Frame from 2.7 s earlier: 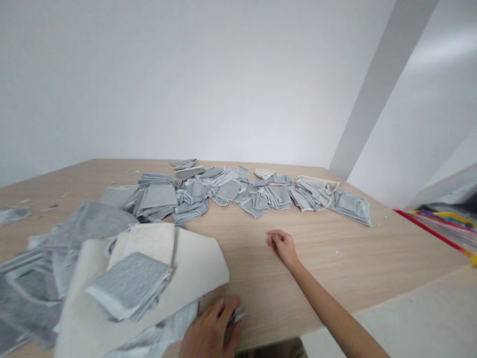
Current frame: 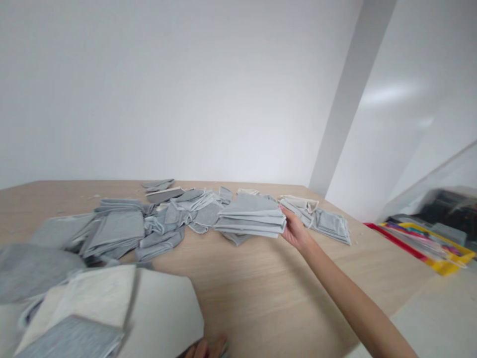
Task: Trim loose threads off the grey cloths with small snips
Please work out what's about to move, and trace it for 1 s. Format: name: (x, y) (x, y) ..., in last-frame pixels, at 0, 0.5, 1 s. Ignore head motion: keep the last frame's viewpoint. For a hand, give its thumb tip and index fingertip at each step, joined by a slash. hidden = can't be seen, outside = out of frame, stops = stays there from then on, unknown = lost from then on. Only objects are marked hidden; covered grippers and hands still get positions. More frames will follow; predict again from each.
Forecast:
stack of folded grey cloths: (252, 216) (267, 305) (268, 306)
right hand: (277, 209)/(273, 212) (300, 291)/(299, 285) (305, 307)/(301, 298)

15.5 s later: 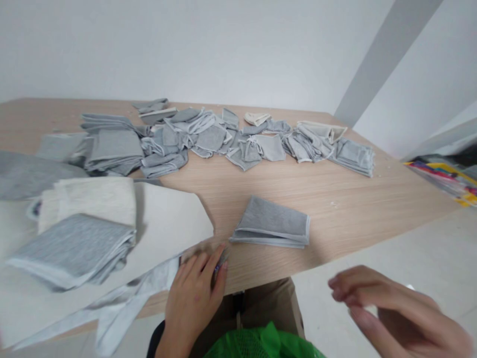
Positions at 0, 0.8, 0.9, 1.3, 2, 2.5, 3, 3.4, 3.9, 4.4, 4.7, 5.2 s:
small thread snips: (220, 264) (219, 265) (222, 264) (223, 264) (224, 265) (224, 264) (223, 264) (223, 262) (214, 262) (217, 257) (237, 237) (235, 237)
left hand: (224, 267)/(224, 245) (226, 267)/(227, 244) (227, 267)/(228, 244) (229, 267)/(228, 245) (228, 269)/(229, 247) (226, 270)/(227, 248) (227, 269)/(227, 246) (227, 270)/(226, 247) (220, 268)/(218, 244) (226, 254)/(227, 237) (241, 239)/(242, 222) (238, 235)/(240, 232)

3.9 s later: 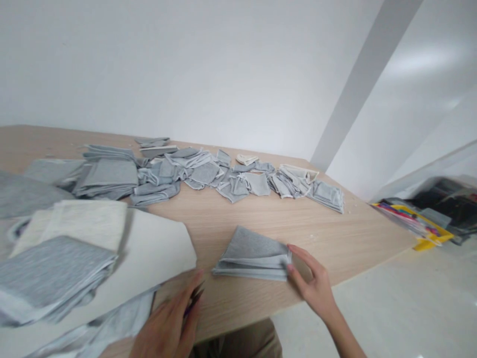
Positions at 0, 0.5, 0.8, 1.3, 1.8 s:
small thread snips: (195, 296) (198, 292) (222, 269) stops
left hand: (200, 304)/(202, 275) (208, 289)/(212, 269) (226, 271)/(228, 253) (223, 266)/(225, 265) (221, 268)/(225, 259)
right hand: (291, 267)/(289, 248) (272, 275)/(269, 261) (275, 268)/(268, 264) (273, 273)/(269, 261) (274, 273)/(269, 263)

